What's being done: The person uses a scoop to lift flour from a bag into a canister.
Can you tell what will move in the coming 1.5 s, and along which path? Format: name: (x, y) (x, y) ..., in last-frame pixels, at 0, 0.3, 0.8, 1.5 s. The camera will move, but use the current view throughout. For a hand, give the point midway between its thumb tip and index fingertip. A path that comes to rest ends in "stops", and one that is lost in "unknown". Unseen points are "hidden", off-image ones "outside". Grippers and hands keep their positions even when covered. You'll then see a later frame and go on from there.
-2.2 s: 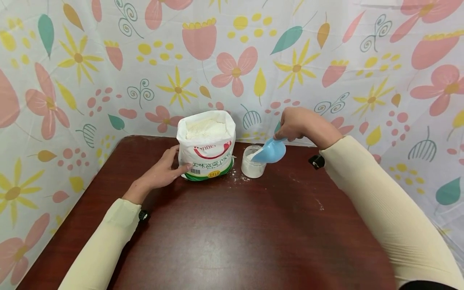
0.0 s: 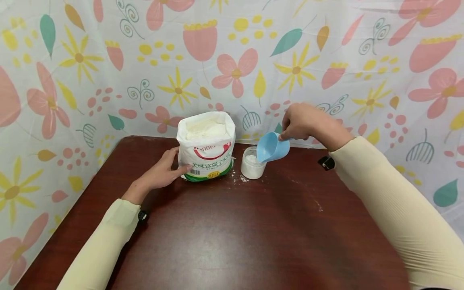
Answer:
light blue plastic scoop: (274, 147) (272, 143) (268, 137) (251, 120)
right hand: (291, 138) (291, 137) (294, 127) (282, 112)

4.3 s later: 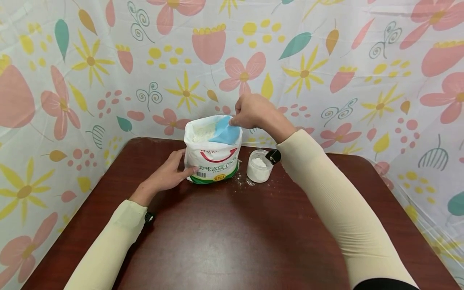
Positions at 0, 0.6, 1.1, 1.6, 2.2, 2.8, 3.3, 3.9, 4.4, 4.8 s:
light blue plastic scoop: (228, 130) (224, 131) (223, 130) (221, 130) (221, 129) (223, 129) (225, 129) (233, 128) (245, 128) (256, 128)
right hand: (246, 121) (246, 123) (245, 125) (250, 124) (250, 123) (251, 125) (249, 127) (259, 126) (272, 126) (286, 127)

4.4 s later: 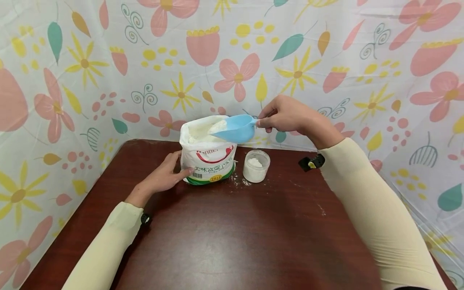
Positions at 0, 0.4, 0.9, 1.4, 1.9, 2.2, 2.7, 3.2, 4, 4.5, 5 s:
light blue plastic scoop: (240, 129) (251, 129) (270, 134) (279, 142) (284, 150) (284, 154) (283, 154) (281, 156) (276, 157) (274, 156) (271, 154)
right hand: (266, 126) (280, 127) (301, 135) (311, 144) (313, 151) (311, 153) (309, 154) (304, 154) (295, 153) (294, 147) (286, 141)

